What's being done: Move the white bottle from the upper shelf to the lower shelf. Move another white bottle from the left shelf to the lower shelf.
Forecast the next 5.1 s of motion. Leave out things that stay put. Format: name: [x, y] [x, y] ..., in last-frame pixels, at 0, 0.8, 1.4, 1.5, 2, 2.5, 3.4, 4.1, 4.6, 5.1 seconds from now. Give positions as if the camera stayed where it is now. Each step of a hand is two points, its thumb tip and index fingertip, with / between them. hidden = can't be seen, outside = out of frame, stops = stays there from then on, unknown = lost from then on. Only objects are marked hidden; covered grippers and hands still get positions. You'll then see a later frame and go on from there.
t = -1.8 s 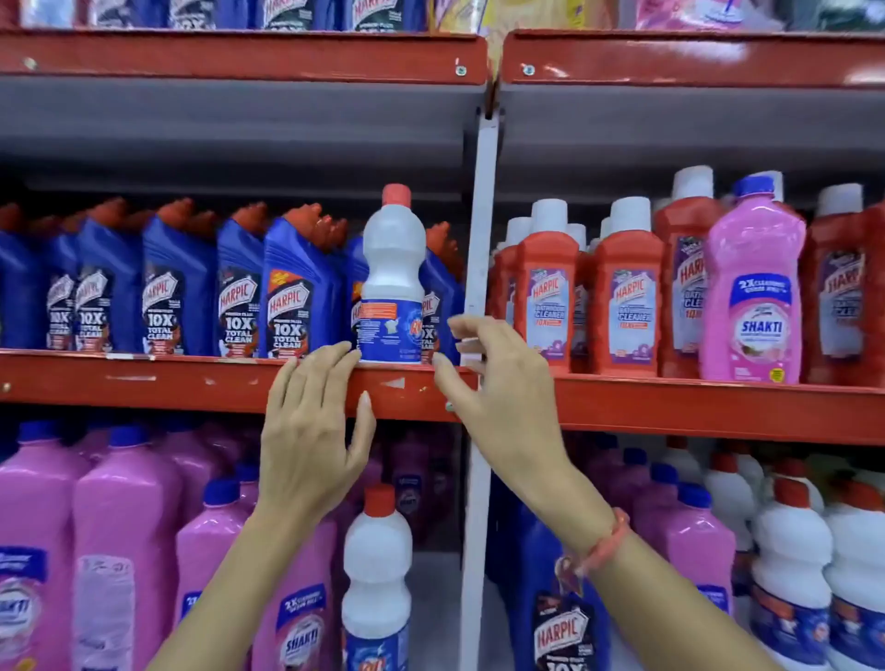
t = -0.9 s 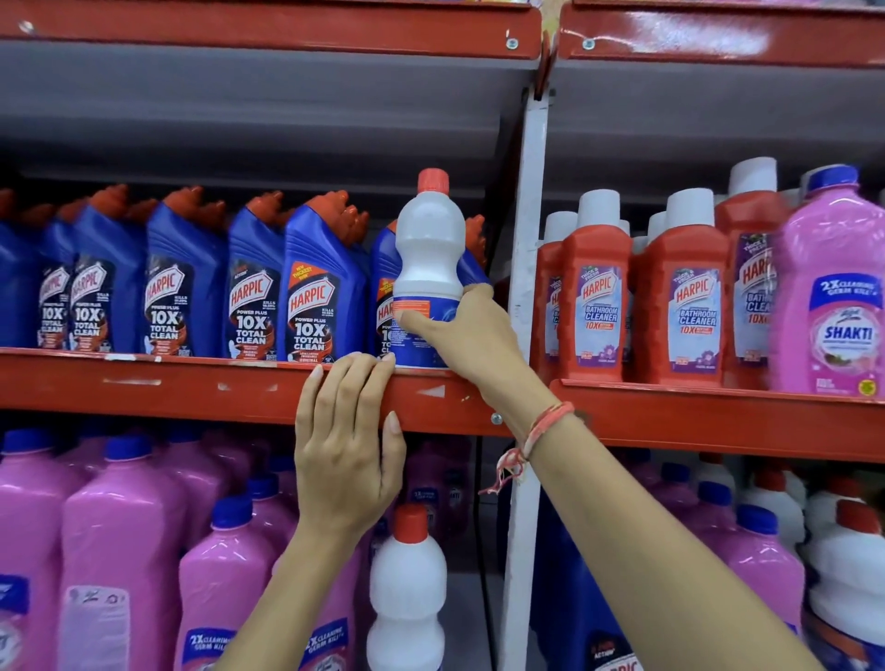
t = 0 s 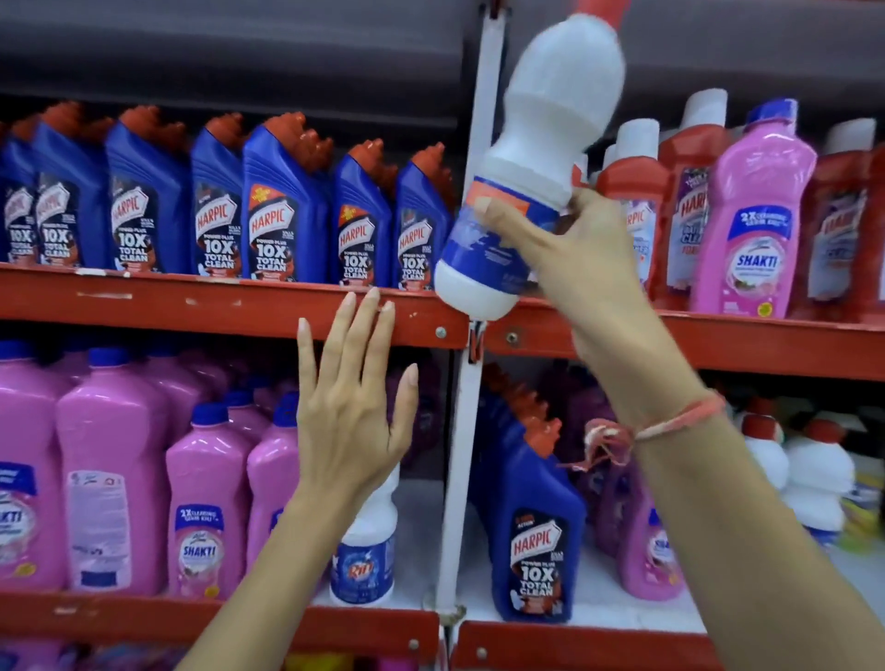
white Rin bottle with red cap: [534, 159] [759, 473] [728, 522] [727, 521] [770, 526] [793, 533] [795, 541] stops
white Rin bottle with red cap: [368, 526] [368, 526] [368, 526] [368, 526] [368, 526] [368, 526] [368, 526] [366, 502] [386, 483] [545, 508]
left hand: [406, 358]/[383, 302] [615, 606]/[607, 544] [623, 616]/[611, 553] [622, 615]/[611, 552] [644, 616]/[617, 543] [642, 614]/[614, 544] [426, 598]/[398, 529] [365, 617]/[316, 529] [364, 620]/[311, 532] [471, 638]/[406, 531]
right hand: [476, 203]/[507, 197] [710, 516]/[755, 476] [686, 551]/[734, 515] [689, 549]/[734, 514] [736, 557]/[792, 537] [761, 566]/[814, 543] [548, 567]/[543, 557] [322, 545]/[375, 500] [338, 528]/[390, 484] [515, 572]/[534, 500]

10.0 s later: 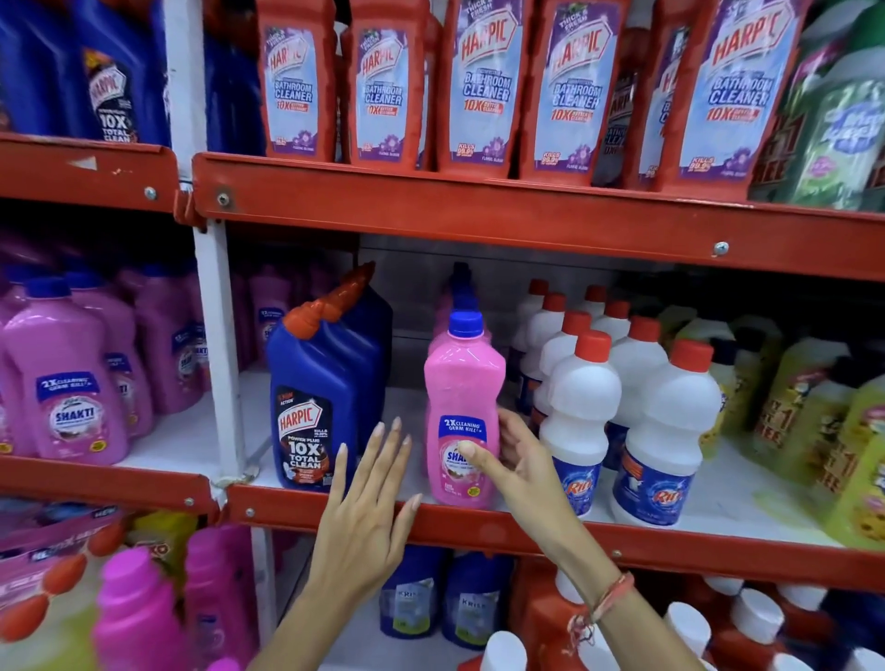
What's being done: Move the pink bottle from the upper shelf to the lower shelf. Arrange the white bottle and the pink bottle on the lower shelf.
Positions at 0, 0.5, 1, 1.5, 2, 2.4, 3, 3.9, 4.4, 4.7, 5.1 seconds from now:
left hand: [416, 489]/[406, 439] [430, 472]/[410, 416] [398, 450]/[417, 425] [473, 442]/[491, 417] [665, 480]/[634, 439] [685, 461]/[671, 439] [688, 460]/[685, 442] [580, 454]/[566, 421] [579, 446]/[601, 440] [576, 452]/[591, 440] [493, 447]/[522, 443]
right hand: [462, 450]/[471, 413] [467, 458]/[472, 418] [501, 440]/[474, 458] [554, 441]/[531, 453] [736, 449]/[712, 468] [725, 449]/[685, 440] [716, 448]/[672, 449] [638, 456]/[605, 433] [630, 432]/[573, 423] [625, 431]/[579, 434] [647, 423]/[583, 441]

